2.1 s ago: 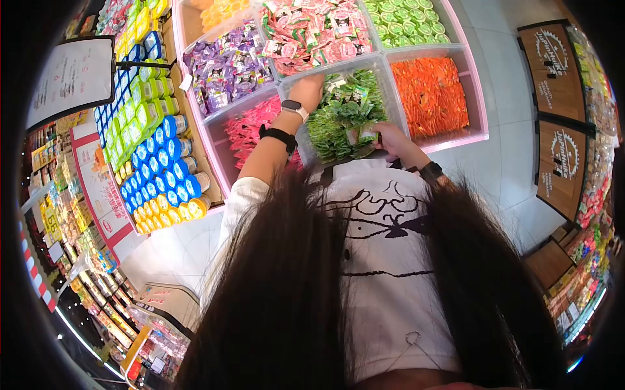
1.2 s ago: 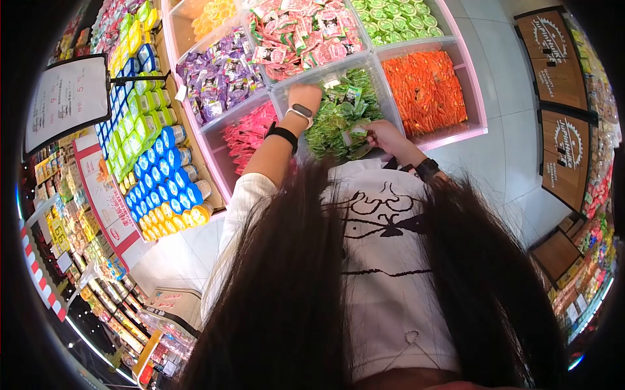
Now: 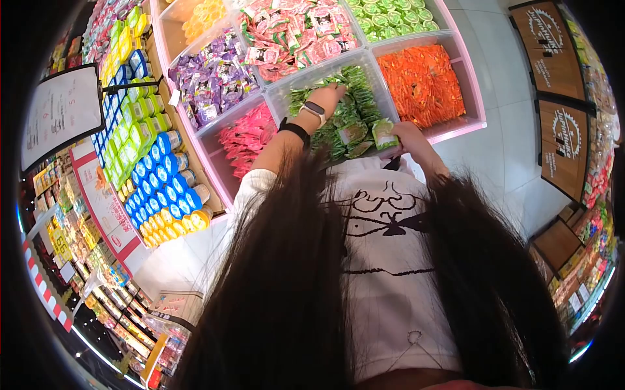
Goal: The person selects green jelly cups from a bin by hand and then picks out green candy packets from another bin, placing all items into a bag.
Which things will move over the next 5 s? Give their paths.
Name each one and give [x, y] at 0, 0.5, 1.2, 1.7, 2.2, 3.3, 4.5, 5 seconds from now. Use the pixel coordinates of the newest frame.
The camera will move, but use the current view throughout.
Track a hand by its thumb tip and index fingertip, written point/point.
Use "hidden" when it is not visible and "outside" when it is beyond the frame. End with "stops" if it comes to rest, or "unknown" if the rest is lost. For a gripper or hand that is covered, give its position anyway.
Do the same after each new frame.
bunch of green candy packets: [385, 135] [385, 128] [392, 129] [389, 129] [328, 123] [280, 178] [275, 172] [274, 171]
left hand: [334, 97]/[340, 90] [322, 130]/[325, 127] [358, 138]/[356, 118] [332, 114]/[328, 94] [335, 116]/[338, 105] [279, 173]/[283, 156] [273, 167]/[277, 153] [271, 166]/[274, 154]
right hand: [391, 130]/[392, 137] [395, 125]/[393, 132] [403, 127]/[399, 133] [400, 127]/[397, 133] [340, 120]/[341, 126] [372, 135]/[374, 134] stops

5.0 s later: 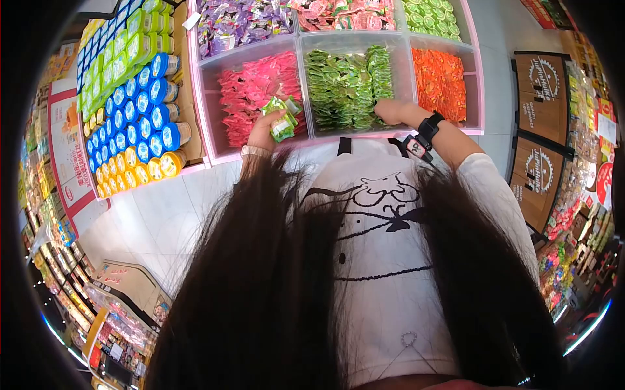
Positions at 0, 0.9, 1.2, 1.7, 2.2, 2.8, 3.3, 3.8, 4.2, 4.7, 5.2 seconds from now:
right hand: [386, 118]/[385, 117] [384, 120]/[385, 120] [393, 113]/[390, 111] [373, 126]/[377, 122] [373, 121]/[376, 119] [358, 118]/[367, 120] [384, 125]/[388, 122] [382, 113]/[384, 114] [383, 107]/[381, 100] [382, 106]/[379, 105] [381, 121]/[380, 117]

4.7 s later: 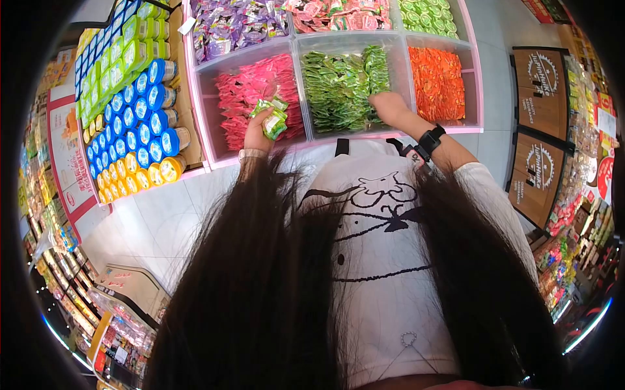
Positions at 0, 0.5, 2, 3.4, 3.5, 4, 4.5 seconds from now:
right hand: [380, 106]/[377, 105] [379, 122]/[377, 117] [480, 383]/[450, 364] [380, 116]/[381, 116] [381, 113]/[382, 113] [381, 121]/[381, 120] [394, 91]/[396, 91]

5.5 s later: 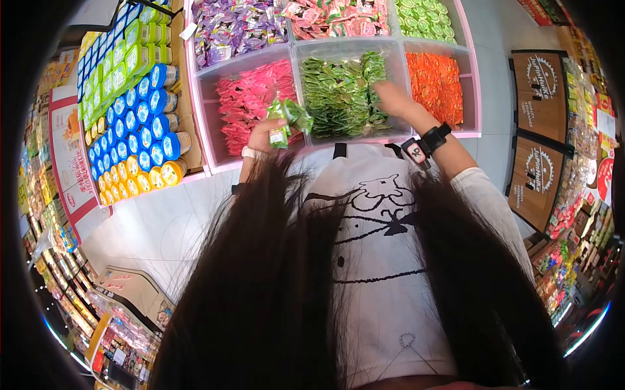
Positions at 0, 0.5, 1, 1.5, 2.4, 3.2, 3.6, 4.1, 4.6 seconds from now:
bunch of green candy packets: [284, 122] [277, 123] [274, 122] [273, 122] stops
left hand: [283, 117]/[292, 111] [274, 121]/[280, 118] [268, 120]/[274, 117] [268, 118]/[272, 114] [266, 118]/[270, 113] [267, 116]/[271, 114] [265, 119]/[270, 115] stops
right hand: [375, 104]/[377, 90] [377, 121]/[373, 116] [380, 111]/[377, 109] [376, 113]/[376, 108] [384, 118]/[384, 119] [376, 105]/[370, 87] [379, 113]/[369, 86] [377, 127]/[377, 126] [381, 125]/[382, 123]

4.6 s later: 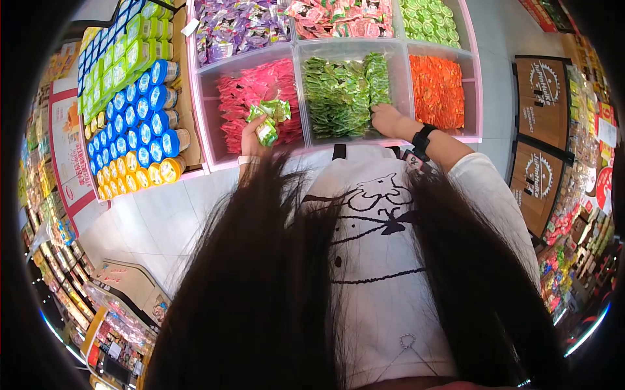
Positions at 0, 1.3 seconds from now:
left hand: [263, 116]/[267, 112] [274, 125]/[276, 119]
right hand: [381, 127]/[382, 125] [345, 73]/[329, 67]

